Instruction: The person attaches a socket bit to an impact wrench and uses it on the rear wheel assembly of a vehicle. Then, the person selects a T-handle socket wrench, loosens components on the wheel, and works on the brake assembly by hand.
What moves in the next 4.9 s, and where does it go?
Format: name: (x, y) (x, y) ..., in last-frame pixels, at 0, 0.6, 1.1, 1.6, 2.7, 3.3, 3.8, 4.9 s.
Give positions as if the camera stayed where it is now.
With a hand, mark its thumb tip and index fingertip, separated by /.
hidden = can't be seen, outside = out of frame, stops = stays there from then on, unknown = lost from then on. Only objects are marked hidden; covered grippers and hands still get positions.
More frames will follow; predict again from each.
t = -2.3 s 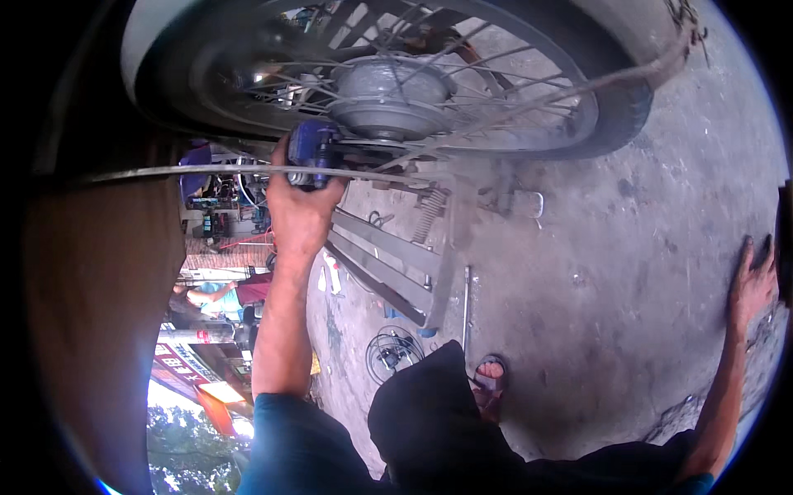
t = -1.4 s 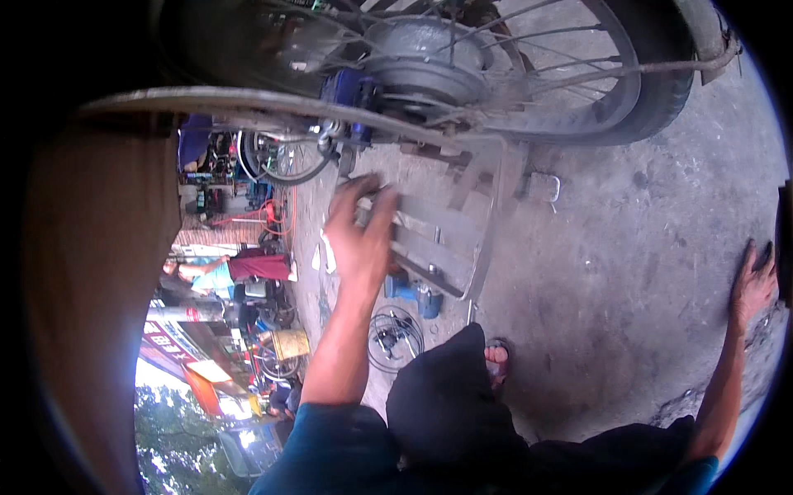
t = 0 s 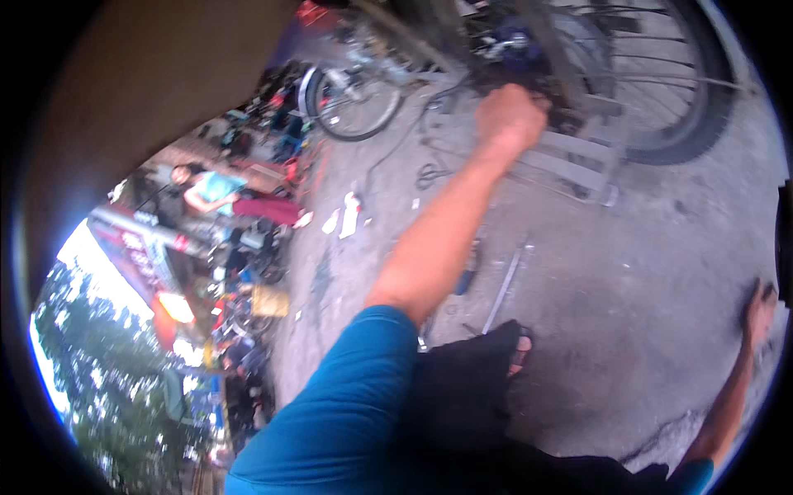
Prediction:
metal T-handle socket wrench: (503, 291) (503, 291) (503, 291) (503, 291) (507, 290) (504, 292) (481, 283) (505, 181)
left hand: (541, 102)/(523, 106) (533, 120)/(519, 107) (497, 249)/(490, 216) (488, 343)/(492, 331) (492, 357)/(498, 339) (491, 355)/(496, 340) (473, 330)/(474, 320) (477, 235)/(474, 214)

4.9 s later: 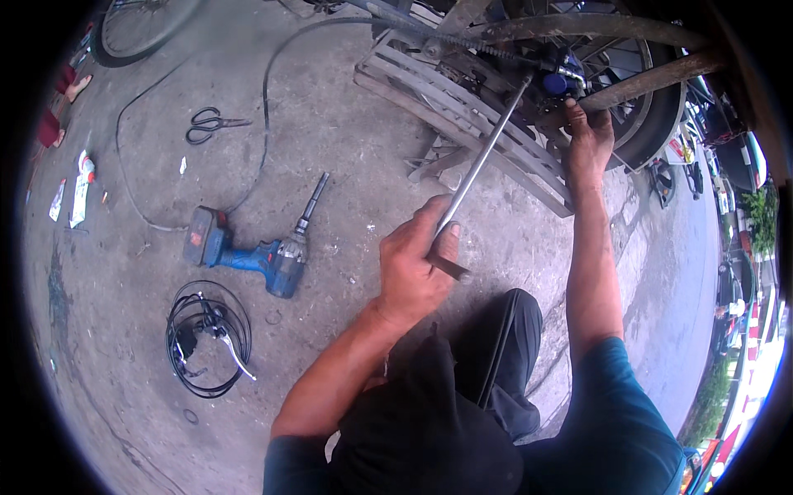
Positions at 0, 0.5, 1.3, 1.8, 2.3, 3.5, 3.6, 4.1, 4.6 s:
metal T-handle socket wrench: (477, 167) (489, 166) (499, 162) (514, 157) (502, 162) (500, 154) (505, 177) (491, 173) (499, 172)
left hand: (452, 225)/(450, 200) (464, 235)/(461, 205) (473, 244)/(469, 203) (502, 234)/(502, 195) (497, 210)/(489, 199) (471, 246)/(480, 196) (490, 237)/(482, 198) (454, 213)/(489, 214) (472, 243)/(480, 198)
right hand: (571, 100)/(578, 100) (571, 100)/(579, 99) (569, 100)/(579, 99) (569, 100)/(578, 98) (568, 99)/(578, 99) (510, 132)/(482, 145) (516, 134)/(477, 147) (507, 134)/(467, 148) (518, 128)/(490, 139)

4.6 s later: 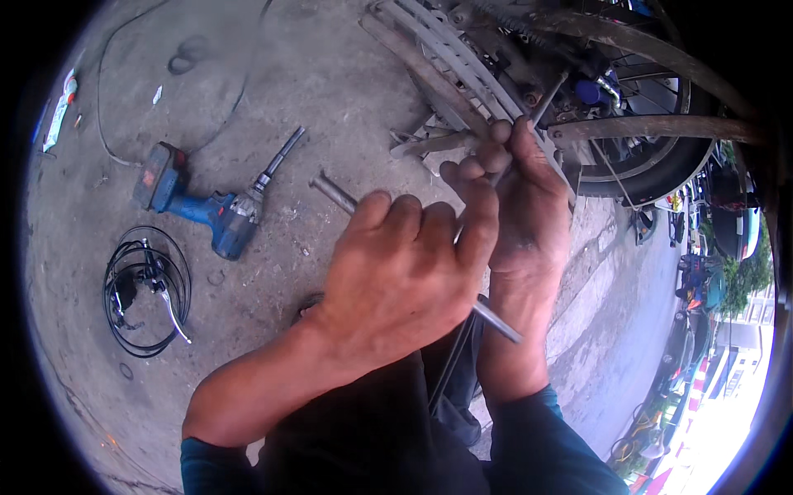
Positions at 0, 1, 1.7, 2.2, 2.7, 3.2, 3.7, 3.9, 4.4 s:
metal T-handle socket wrench: (502, 171) (478, 158) (320, 237) (309, 262) stops
left hand: (457, 248)/(481, 198) (424, 224)/(436, 203) (266, 280)/(272, 282) (244, 305)/(240, 293) (199, 333)/(195, 325) (309, 341)/(307, 333) (281, 306)/(281, 298) (291, 283)/(292, 276) (319, 228)/(320, 215)
right hand: (543, 129)/(509, 132) (521, 140)/(471, 124) (385, 225)/(400, 202) (562, 144)/(583, 124) (593, 107)/(615, 59) (582, 108)/(623, 69) (587, 85)/(595, 56) (610, 79)/(605, 51) (594, 76)/(580, 58)

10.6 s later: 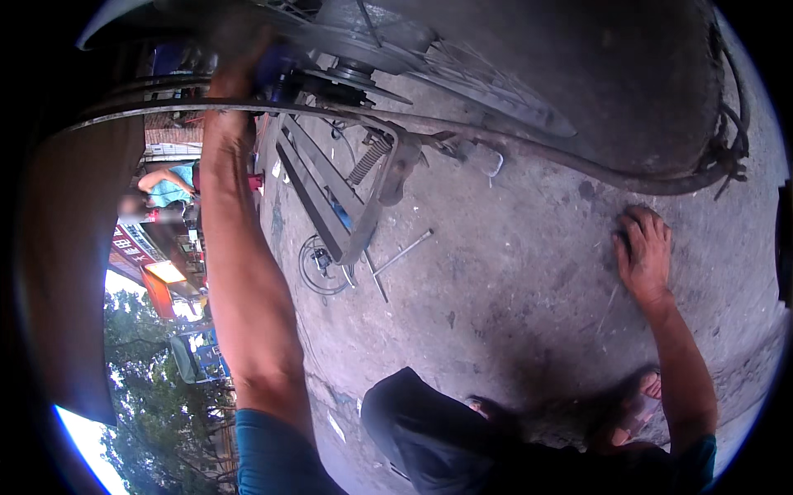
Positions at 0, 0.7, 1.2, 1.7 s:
left hand: (247, 56)/(256, 53) (245, 60)/(255, 56) (263, 28)/(286, 35) (239, 67)/(253, 61)

